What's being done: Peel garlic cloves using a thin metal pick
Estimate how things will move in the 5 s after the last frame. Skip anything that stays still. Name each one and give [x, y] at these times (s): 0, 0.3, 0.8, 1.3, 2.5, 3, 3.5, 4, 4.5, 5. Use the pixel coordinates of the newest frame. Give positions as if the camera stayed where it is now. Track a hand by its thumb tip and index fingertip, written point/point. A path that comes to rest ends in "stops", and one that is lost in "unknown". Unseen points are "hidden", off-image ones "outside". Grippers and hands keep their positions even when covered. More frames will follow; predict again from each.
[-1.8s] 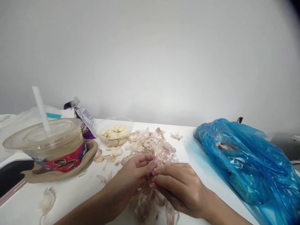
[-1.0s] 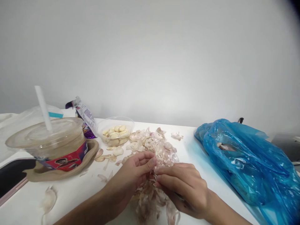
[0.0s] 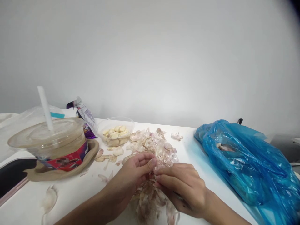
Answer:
left hand: [159, 159]/[159, 161] [159, 159]/[160, 163] [160, 161]/[161, 164] [161, 162]/[162, 164] [160, 163]/[163, 165] [160, 160]/[162, 166] [160, 160]/[161, 166] [160, 160]/[162, 166] [162, 161]/[165, 168] [161, 162]/[163, 170]

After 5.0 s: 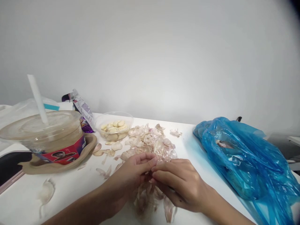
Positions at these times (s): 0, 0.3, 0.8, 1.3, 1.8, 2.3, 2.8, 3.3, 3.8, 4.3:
pale garlic clove: hidden hidden hidden [152, 158] [151, 155] [152, 155] [150, 154] [152, 157] [152, 161] [147, 151]
left hand: [160, 157]/[162, 165] [160, 159]/[162, 167] [158, 153]/[159, 163] [154, 150]/[159, 156] [151, 146]/[159, 154] [153, 148]/[158, 156] [152, 147]/[152, 152] [153, 145]/[153, 153] [153, 148]/[150, 157] [146, 142]/[144, 149]
right hand: [159, 181]/[153, 181] [159, 181]/[152, 183] [160, 182]/[156, 179] [170, 173]/[169, 168] [172, 172]/[170, 167] [172, 171]/[170, 166] [174, 167]/[173, 165] [174, 167]/[172, 165] [176, 165]/[173, 165] [174, 164]/[171, 165]

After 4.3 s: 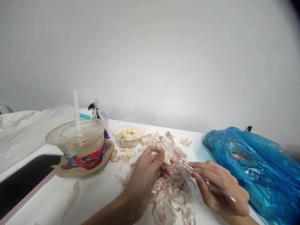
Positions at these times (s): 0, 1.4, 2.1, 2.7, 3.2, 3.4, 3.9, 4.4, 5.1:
pale garlic clove: [166, 159] [171, 164] [176, 172] [174, 177] [178, 174] [180, 166] [181, 163] [177, 163] [175, 162]
thin metal pick: [208, 181] [211, 174] hidden hidden [201, 170] [202, 168] [205, 163] [204, 168] [203, 177]
left hand: [166, 150]/[164, 156] [169, 155]/[169, 161] [175, 158]/[171, 165] [174, 159]/[172, 170] [174, 157]/[173, 169] [175, 158]/[172, 167] [174, 159]/[176, 155] [181, 167]/[179, 154] [178, 161]/[176, 155]
right hand: [196, 173]/[194, 173] [201, 171]/[200, 170] [193, 156]/[182, 158] [175, 173]/[174, 176] [180, 169]/[178, 172] [186, 159]/[185, 167] [186, 156]/[184, 164] [183, 158]/[179, 166] [184, 170]/[181, 164]

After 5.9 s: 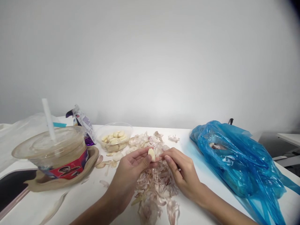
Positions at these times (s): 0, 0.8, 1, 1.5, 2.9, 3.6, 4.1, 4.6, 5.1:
pale garlic clove: [151, 154] [155, 159] [154, 157] [155, 159] [154, 157] [155, 158] stops
thin metal pick: [181, 166] [181, 157] [181, 160] [181, 161] [179, 165] [178, 165] [175, 172] stops
left hand: [153, 155]/[151, 148] [158, 158]/[156, 152] [156, 158]/[156, 152] [159, 160]/[161, 155] [155, 157]/[156, 152] stops
right hand: [167, 159]/[159, 160] [174, 159]/[167, 155] [174, 163]/[168, 158] [173, 164]/[168, 158] [172, 167]/[166, 163] [170, 167]/[165, 163] [170, 171]/[161, 167] stops

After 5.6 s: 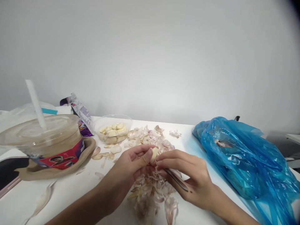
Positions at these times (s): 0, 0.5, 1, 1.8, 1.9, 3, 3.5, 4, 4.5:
thin metal pick: [173, 176] [174, 173] [175, 171] [174, 176] [173, 176] [171, 178] [166, 182] stops
left hand: [155, 150]/[159, 152] [155, 151]/[158, 150] [154, 150]/[157, 150] [154, 150]/[156, 155] [154, 149]/[156, 155] [155, 150]/[157, 156] [158, 155]/[159, 161] [158, 157]/[160, 159] [158, 156]/[161, 159]
right hand: [170, 172]/[156, 168] [170, 170]/[157, 168] [168, 171]/[158, 166] [169, 173]/[157, 168] [170, 174]/[157, 169] [169, 175]/[156, 172] [164, 179]/[151, 175] stops

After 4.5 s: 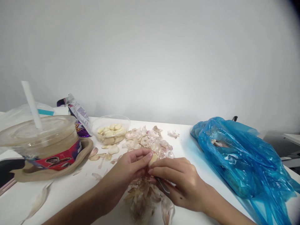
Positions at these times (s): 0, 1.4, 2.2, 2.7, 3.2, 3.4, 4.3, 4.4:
pale garlic clove: [153, 159] [155, 161] [154, 163] [152, 159] [153, 157] [152, 156] [146, 151] [147, 153]
thin metal pick: [161, 182] [158, 188] [159, 194] [169, 199] [174, 194] [174, 191] [180, 187] [180, 186]
left hand: [154, 157]/[157, 159] [155, 158]/[156, 167] [156, 160]/[159, 164] [158, 156]/[156, 159] [156, 157]/[154, 153] [155, 156]/[152, 150] [153, 154]/[148, 148] [154, 155]/[150, 149]
right hand: [159, 180]/[147, 176] [156, 186]/[145, 180] [160, 183]/[151, 182] [162, 186]/[155, 177] [163, 183]/[158, 175] [163, 182]/[159, 175] [167, 178]/[163, 171] [166, 175]/[162, 171]

